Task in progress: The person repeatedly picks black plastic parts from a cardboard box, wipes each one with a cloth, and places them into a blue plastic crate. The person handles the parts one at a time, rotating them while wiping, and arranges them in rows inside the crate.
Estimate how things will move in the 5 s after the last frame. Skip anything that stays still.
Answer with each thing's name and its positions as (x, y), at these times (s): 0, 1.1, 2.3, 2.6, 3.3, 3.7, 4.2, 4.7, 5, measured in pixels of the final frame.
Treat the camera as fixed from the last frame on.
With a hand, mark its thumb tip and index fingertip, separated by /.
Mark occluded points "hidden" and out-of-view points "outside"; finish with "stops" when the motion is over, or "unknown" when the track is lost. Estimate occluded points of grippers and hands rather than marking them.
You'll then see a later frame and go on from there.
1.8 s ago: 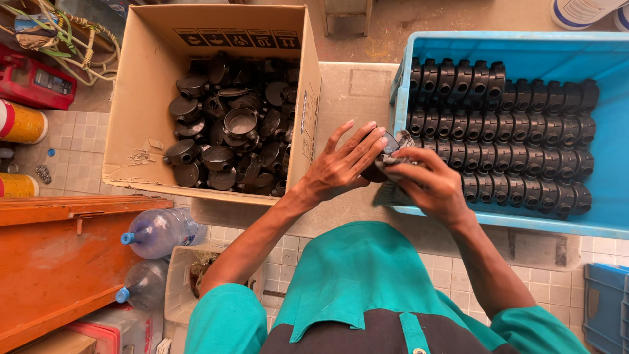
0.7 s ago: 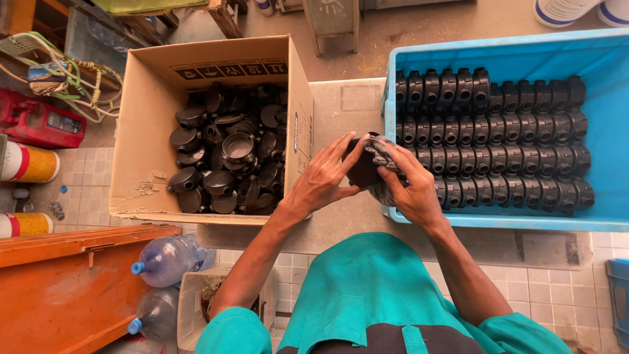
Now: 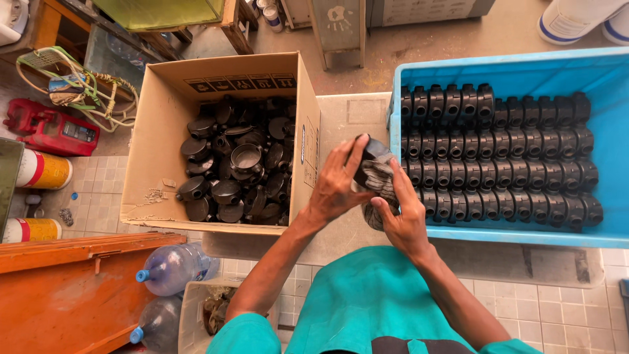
black round plastic part: (371, 163) (370, 173) (366, 166) (351, 162) (369, 183) (375, 182) (364, 176) (364, 182) (389, 181)
gray striped cloth: (381, 187) (386, 199) (380, 213) (401, 217) (392, 194) (394, 198) (396, 194) (407, 214) (407, 214)
left hand: (382, 186)/(365, 137) (382, 188)/(365, 152) (380, 180)/(352, 146) (374, 188)/(333, 135) (381, 212)/(368, 154) (387, 199)/(377, 159) (378, 188)/(361, 154) (380, 195)/(358, 156) (399, 207)/(387, 159)
right hand: (374, 197)/(391, 163) (387, 197)/(398, 173) (385, 177)/(385, 189) (402, 196)/(408, 194) (390, 195)/(388, 174) (391, 191)/(393, 182) (377, 212)/(375, 199) (377, 203)/(389, 175) (388, 197)/(409, 174)

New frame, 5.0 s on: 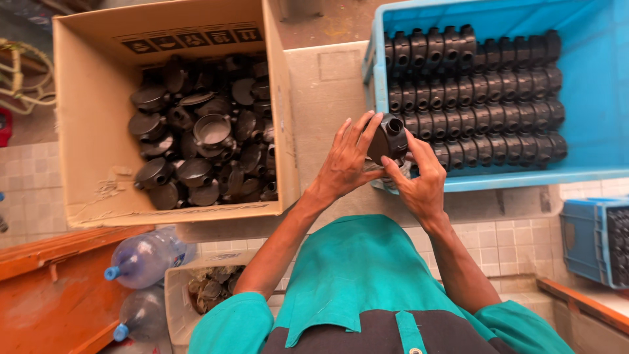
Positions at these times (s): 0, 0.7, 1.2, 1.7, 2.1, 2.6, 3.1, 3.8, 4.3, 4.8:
black round plastic part: (387, 140) (514, 69) (482, 49) (483, 49) (485, 48) (488, 43) stops
black round plastic part: (146, 126) (146, 126) (146, 126) (146, 126) (146, 126) (146, 126) (146, 126) (146, 126) (158, 126) (192, 106)
left hand: (393, 166)/(381, 116) (474, 109)/(492, 57) (457, 78)/(465, 39) (453, 76)/(469, 37) (458, 75)/(475, 32) (420, 113)/(417, 93) (212, 152)/(200, 140) (180, 148)/(143, 124) (176, 155)/(139, 126) (192, 129)/(164, 104)
right hand: (383, 158)/(404, 130) (499, 87)/(520, 66) (472, 75)/(489, 48) (475, 72)/(491, 46) (470, 76)/(498, 43) (449, 101)/(452, 84) (244, 151)/(237, 133) (150, 136)/(160, 117) (164, 129)/(188, 119) (208, 109)/(213, 120)

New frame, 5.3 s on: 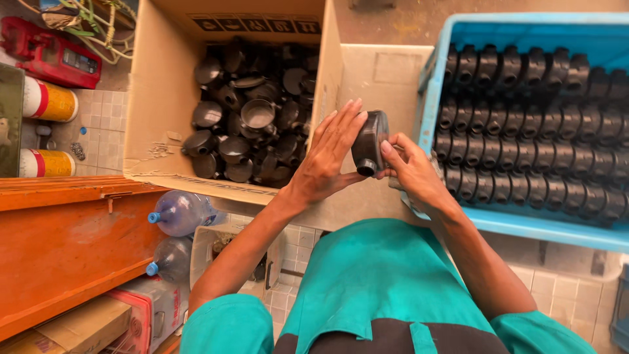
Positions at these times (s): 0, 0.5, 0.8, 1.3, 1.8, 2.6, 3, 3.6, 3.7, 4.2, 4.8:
black round plastic part: (371, 144) (385, 168) (380, 165) (387, 173) (390, 169) (389, 171) (388, 172) (386, 168) (386, 162) (381, 169) (390, 169)
gray striped cloth: (429, 181) (422, 170) (415, 172) (398, 158) (401, 169) (420, 177) (416, 176) (402, 150) (409, 163) (398, 150) (410, 178)
left hand: (378, 164)/(365, 112) (384, 186)/(377, 145) (380, 182)/(376, 144) (401, 187)/(386, 150) (402, 187)/(387, 148) (402, 205)/(375, 147) (395, 211)/(376, 151) (405, 193)/(387, 142) (399, 189)/(384, 140) (399, 192)/(382, 141) (397, 201)/(383, 136)
right hand: (383, 144)/(378, 146) (403, 177)/(403, 167) (421, 173)/(425, 158) (403, 173)/(400, 157) (394, 192)/(393, 179) (418, 168)/(413, 151) (417, 163)/(408, 152) (405, 166)/(403, 154) (384, 193)/(375, 184) (399, 152)/(395, 143) (386, 178)/(401, 150)

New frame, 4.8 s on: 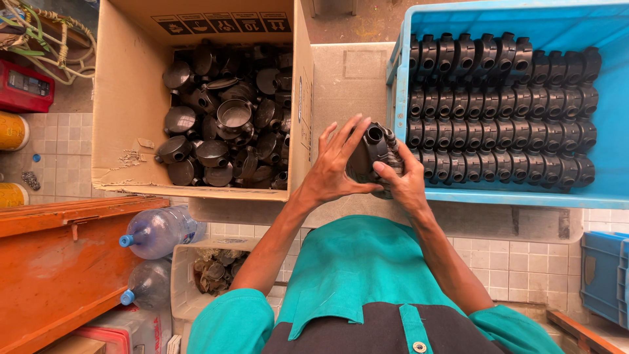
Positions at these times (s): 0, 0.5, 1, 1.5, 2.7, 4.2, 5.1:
black round plastic part: (374, 154) (378, 159) (376, 147) (374, 142) (378, 140) (377, 138) (386, 149)
gray striped cloth: (392, 165) (381, 151) (398, 158) (392, 151) (407, 153) (395, 161) (412, 156)
left hand: (385, 184)/(368, 120) (378, 176)/(379, 142) (387, 172)/(370, 115) (381, 168)/(384, 126) (372, 151)/(378, 112) (384, 161)/(376, 112) (370, 174)/(401, 135)
right hand: (371, 164)/(382, 136) (385, 162)/(380, 144) (385, 176)/(389, 151) (391, 156)/(389, 143) (401, 158)/(409, 126) (397, 153)/(399, 134) (393, 154)/(407, 126)

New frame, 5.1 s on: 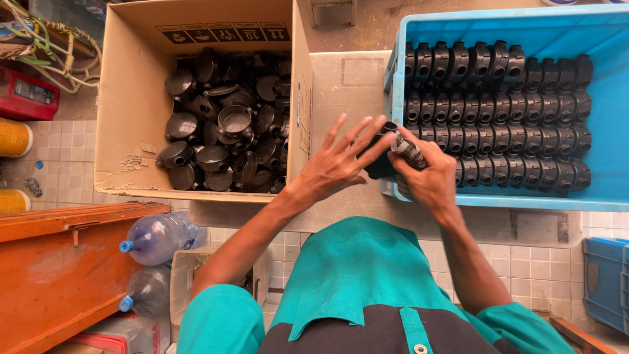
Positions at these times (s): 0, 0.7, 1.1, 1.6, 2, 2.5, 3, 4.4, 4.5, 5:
black round plastic part: (381, 152) (363, 147) (370, 138) (364, 136) (349, 138) (353, 143) (352, 148) (409, 155) (440, 149) (540, 106)
gray striped cloth: (407, 158) (385, 158) (388, 173) (385, 172) (428, 153) (406, 151) (430, 150) (408, 186) stops
left hand: (366, 177)/(395, 138) (358, 143)/(377, 126) (374, 151)/(368, 112) (378, 155)/(355, 109) (374, 169)/(333, 106) (374, 174)/(344, 116) (374, 179)/(342, 123) (420, 180)/(407, 122) (451, 169)/(438, 120) (504, 130)/(518, 94)
right hand: (388, 157)/(401, 130) (377, 161)/(382, 132) (377, 167)/(399, 146) (377, 160)/(388, 156) (427, 141)/(432, 131) (374, 177)/(366, 164) (447, 148)/(446, 139) (398, 182)/(424, 142) (427, 174)/(456, 136) (526, 129)/(556, 101)

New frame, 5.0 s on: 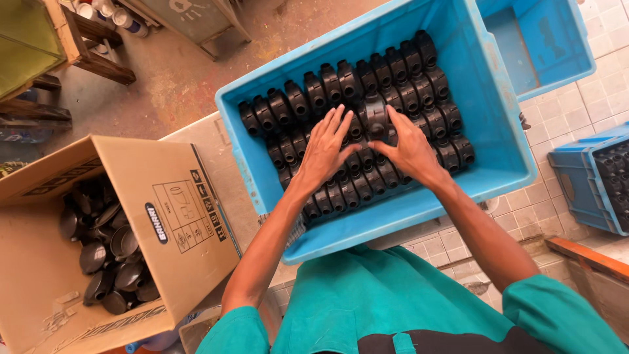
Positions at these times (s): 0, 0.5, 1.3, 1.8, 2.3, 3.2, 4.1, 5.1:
black round plastic part: (375, 118) (363, 77) stops
left hand: (360, 149)/(352, 113) (355, 108)/(346, 74) (351, 107)/(344, 72) (345, 103)/(346, 72) (347, 107)/(347, 72) (350, 102)/(342, 72) stops
right hand: (372, 146)/(388, 106) (359, 100)/(371, 63) (361, 96)/(367, 61) stops

